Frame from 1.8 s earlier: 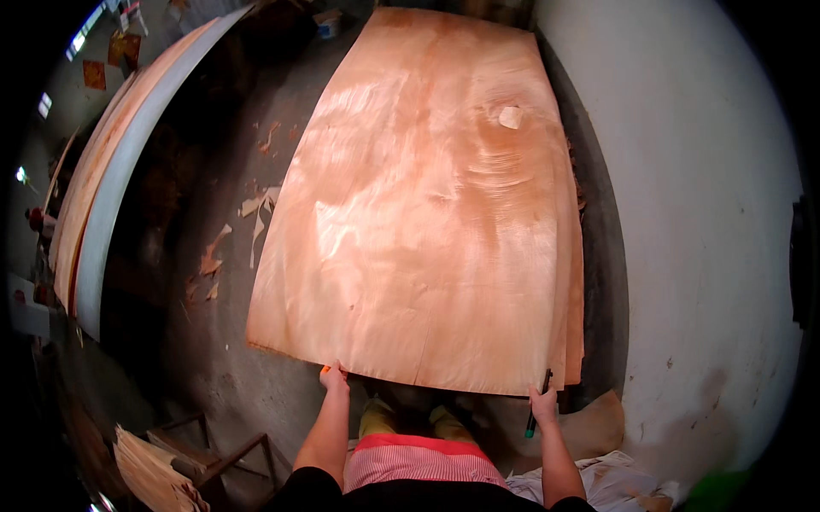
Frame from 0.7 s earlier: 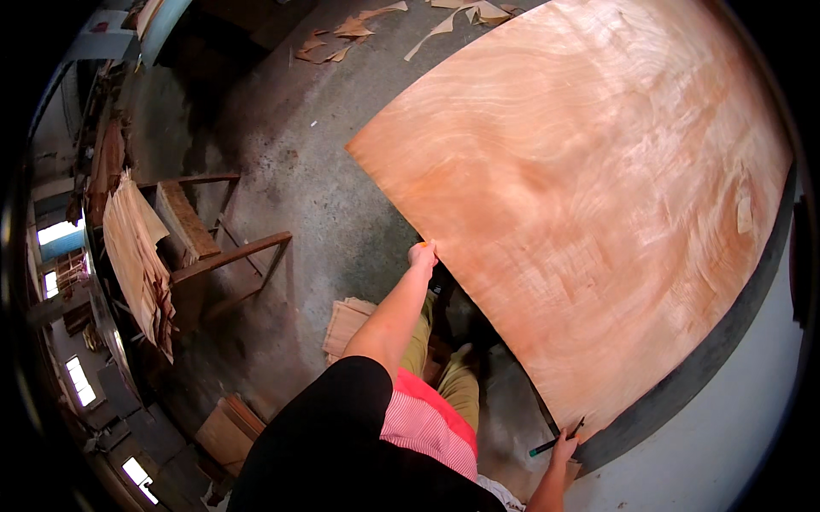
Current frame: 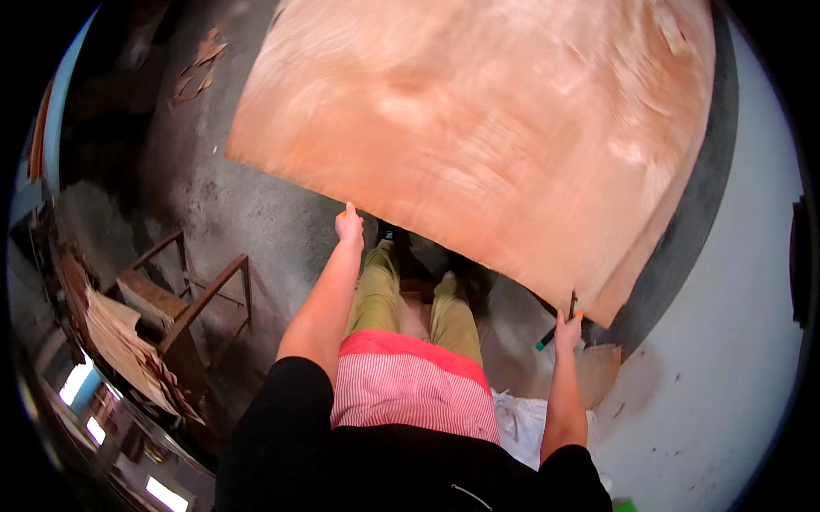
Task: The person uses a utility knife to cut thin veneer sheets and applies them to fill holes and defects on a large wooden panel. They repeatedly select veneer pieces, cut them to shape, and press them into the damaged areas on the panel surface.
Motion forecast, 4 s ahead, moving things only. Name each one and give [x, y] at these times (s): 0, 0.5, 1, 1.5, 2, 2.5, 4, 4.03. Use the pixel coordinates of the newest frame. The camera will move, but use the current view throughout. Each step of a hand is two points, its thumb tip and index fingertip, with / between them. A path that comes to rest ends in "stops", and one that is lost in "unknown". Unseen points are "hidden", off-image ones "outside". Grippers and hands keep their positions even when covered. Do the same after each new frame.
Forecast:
large patched veneer sheet: [487, 122] [555, 25] stops
long black rod: [548, 338] [553, 350] [641, 304] [623, 97] [618, 191] [635, 205] hidden hidden
left hand: [349, 203]/[355, 212] [411, 276]/[399, 268] [461, 280]/[450, 269] [337, 241]/[330, 230] [236, 265]/[235, 254] [184, 271]/[186, 262] [58, 173]/[63, 170] [55, 171]/[59, 168]
right hand: [561, 310]/[580, 311] [539, 361]/[539, 366] [536, 422]/[535, 428] [498, 389]/[498, 392] [446, 405]/[443, 405] [419, 383]/[412, 383] [116, 26]/[118, 31] [115, 26]/[117, 31]

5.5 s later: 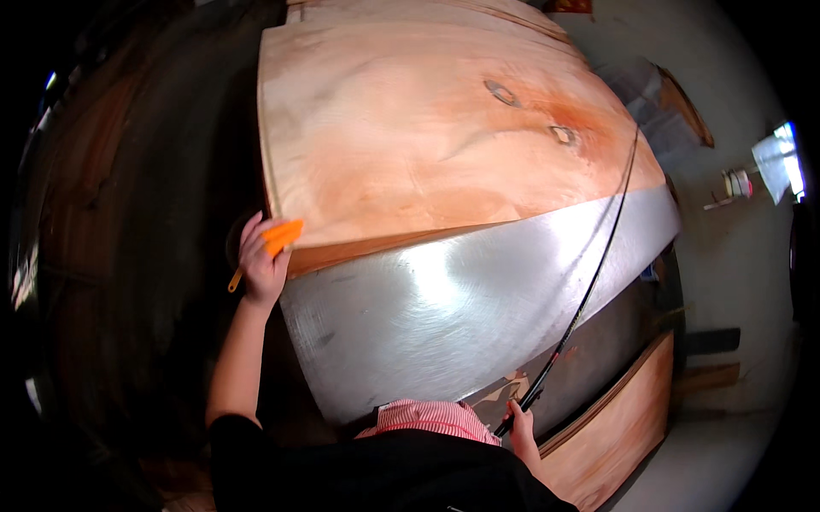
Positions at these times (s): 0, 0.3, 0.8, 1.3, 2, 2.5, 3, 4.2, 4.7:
long black rod: [596, 275] [589, 299] [594, 327] [542, 284] [443, 171] stops
black utility knife: hidden hidden [533, 402] [528, 390] [581, 298] [590, 289] [626, 236] [615, 270] [594, 272]
large veneer sheet with two knot holes: [448, 134] [466, 164] [483, 198] [485, 183] [485, 183] [506, 169] [536, 171] [402, 182] [402, 182]
left hand: [288, 239]/[290, 232] [314, 350]/[322, 343] [358, 414]/[348, 411] [461, 362]/[455, 361] [549, 324]/[547, 329] [529, 300]/[531, 299] [529, 305]/[528, 303] [538, 353]/[538, 357] [528, 411]/[526, 411]
right hand: [513, 401]/[510, 406] [511, 397]/[507, 401] [520, 398]/[512, 400] [528, 397]/[529, 383] [583, 310]/[587, 297] [591, 289]/[590, 288] [625, 227]/[623, 233] [613, 276]/[610, 278] [594, 279]/[590, 281]

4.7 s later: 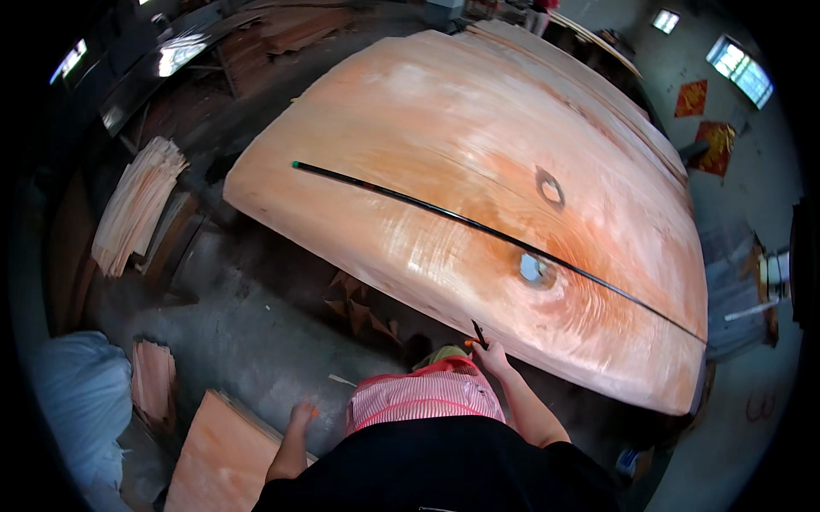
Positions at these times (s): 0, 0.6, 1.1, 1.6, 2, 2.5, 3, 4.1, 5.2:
black utility knife: [480, 337] [397, 243] [397, 186] [246, 160] [206, 192] [208, 189] [198, 250] [270, 394] [435, 443]
small veneer piece with leaf-shaped cutout: [135, 202] [135, 202] [135, 202] [135, 202] [135, 202] [133, 199] [129, 193] [182, 156] [546, 238]
left hand: [313, 403]/[315, 405] [280, 381]/[286, 388] [252, 387]/[254, 391] [156, 307]/[162, 311] [131, 263]/[135, 266] [129, 205]/[127, 195] [115, 196]/[117, 199] [143, 168]/[143, 175] [517, 267]/[535, 263]
right hand: [474, 343]/[470, 344] [385, 231]/[382, 238] [389, 167]/[385, 173] [238, 153]/[240, 160] [200, 196]/[202, 203] [203, 193]/[204, 196] [193, 254]/[194, 258] [263, 391]/[265, 388] [429, 438]/[430, 435]

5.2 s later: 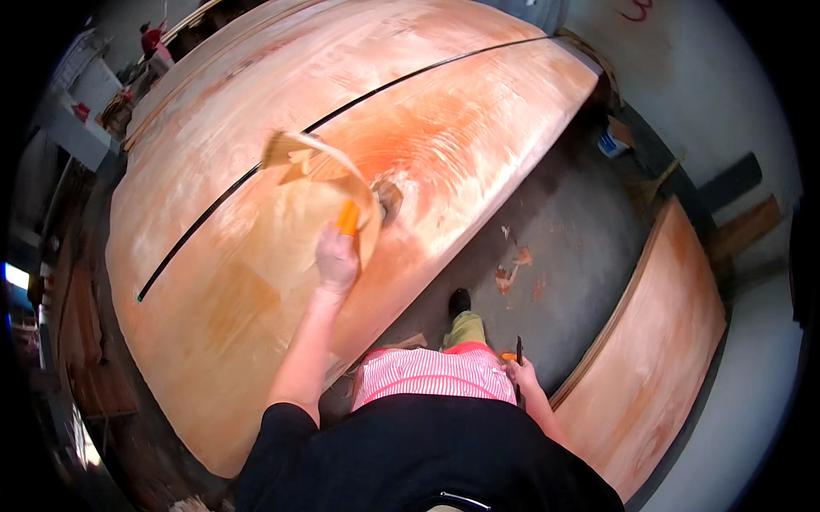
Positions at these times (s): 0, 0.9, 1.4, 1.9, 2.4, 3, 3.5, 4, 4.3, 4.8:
black utility knife: [519, 356] [518, 209] [484, 196] [497, 167] [478, 123] [482, 129] [416, 199] [383, 235] [372, 247] [416, 226]
small veneer piece with leaf-shaped cutout: [336, 179] [426, 244] [429, 242] [446, 243] [427, 211] [429, 215] [427, 217] [418, 217] stops
left hand: [353, 235]/[356, 214] [330, 296]/[300, 294] [383, 292]/[358, 275] [380, 295]/[378, 285] [351, 220]/[336, 213] [386, 233]/[359, 221] [374, 238]/[349, 229] [347, 250]/[327, 243] [348, 250]/[334, 238] [358, 241]/[334, 237]
right hand: [512, 361]/[509, 358] [511, 212]/[508, 215] [479, 202]/[479, 206] [490, 174]/[488, 175] [473, 129]/[479, 134] [478, 136]/[479, 139] [416, 205]/[419, 211] [399, 234]/[402, 240] [393, 252]/[388, 250] [438, 206]/[437, 208]

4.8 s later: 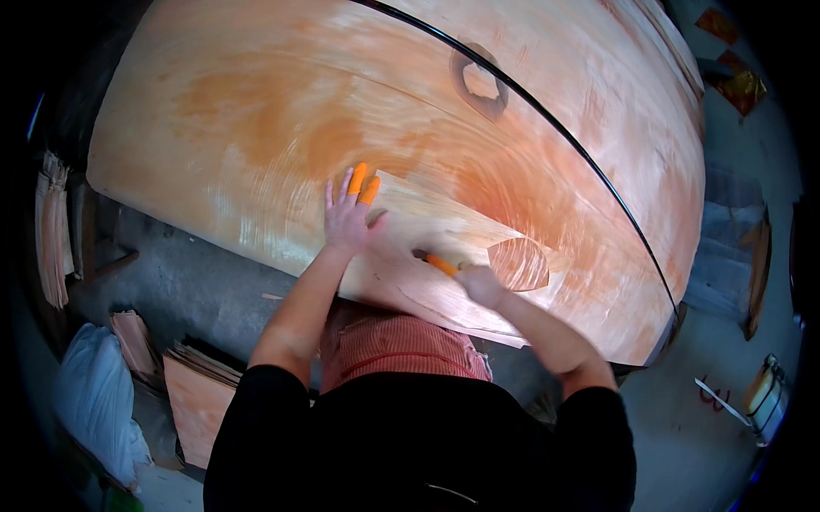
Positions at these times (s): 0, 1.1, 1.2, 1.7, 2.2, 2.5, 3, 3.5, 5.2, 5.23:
black utility knife: [433, 260] [423, 189] [445, 191] [465, 232] [467, 273] [500, 258] [502, 255] [490, 304] [744, 416] [743, 416]
small veneer piece with leaf-shaped cutout: [442, 256] [445, 259] [445, 253] [448, 258] [445, 263] [442, 264] [451, 264] [447, 274] [562, 219] [562, 219]
left hand: [384, 212]/[376, 181] [389, 217]/[376, 182] [389, 216]/[377, 182] [406, 223]/[414, 198] [405, 224]/[414, 196] [405, 225]/[413, 196] [396, 212]/[391, 181] [389, 215]/[365, 178] [407, 341]/[408, 319] [404, 342]/[404, 321]
right hand: [463, 280]/[461, 278] [449, 196]/[446, 191] [467, 204]/[464, 200] [477, 253]/[482, 250] [466, 292]/[471, 283] [492, 261]/[512, 250] [505, 267]/[513, 270] [503, 308]/[505, 297] [745, 400]/[745, 392] [746, 397]/[745, 389]

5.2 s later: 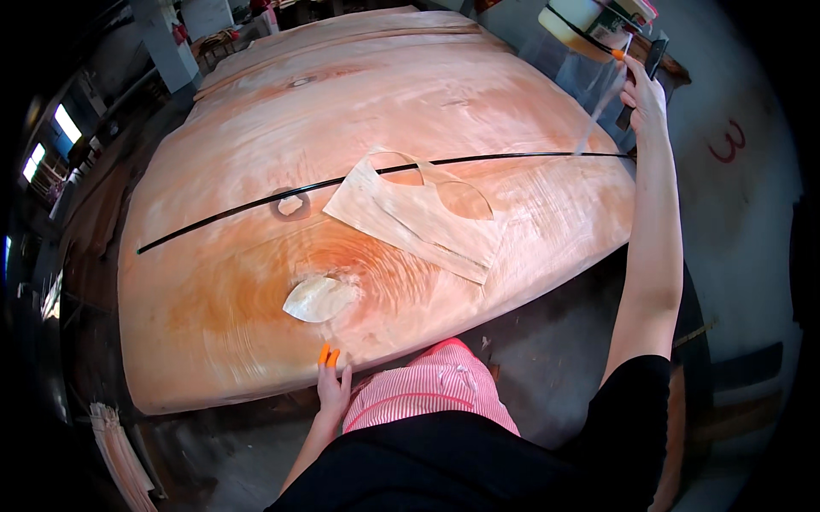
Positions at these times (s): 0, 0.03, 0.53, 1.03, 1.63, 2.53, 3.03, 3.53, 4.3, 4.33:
black utility knife: [655, 60] [658, 63] [531, 213] [391, 305] [380, 292] [334, 267] [335, 280] [364, 298] [350, 293] [343, 294]
strip of white tape: [600, 109] [603, 119] [506, 207] [406, 340] [388, 332] [335, 279] [341, 298] [363, 314] [353, 309] [346, 310]
left hand: [349, 369]/[337, 353] [349, 371]/[336, 356] [342, 373]/[331, 359] [355, 325]/[346, 302] [368, 323]/[357, 298] [330, 309]/[315, 290] [319, 302]/[318, 295] [318, 300]/[314, 286] [331, 334]/[319, 315] [326, 333]/[314, 315]
right hand: [628, 59]/[624, 62] [628, 58]/[625, 61] [521, 214]/[523, 226] [393, 320]/[395, 318] [373, 305]/[381, 293] [328, 278]/[333, 287] [331, 293]/[337, 297] [355, 309]/[359, 317] [348, 307]/[352, 312] [341, 307]/[344, 311]

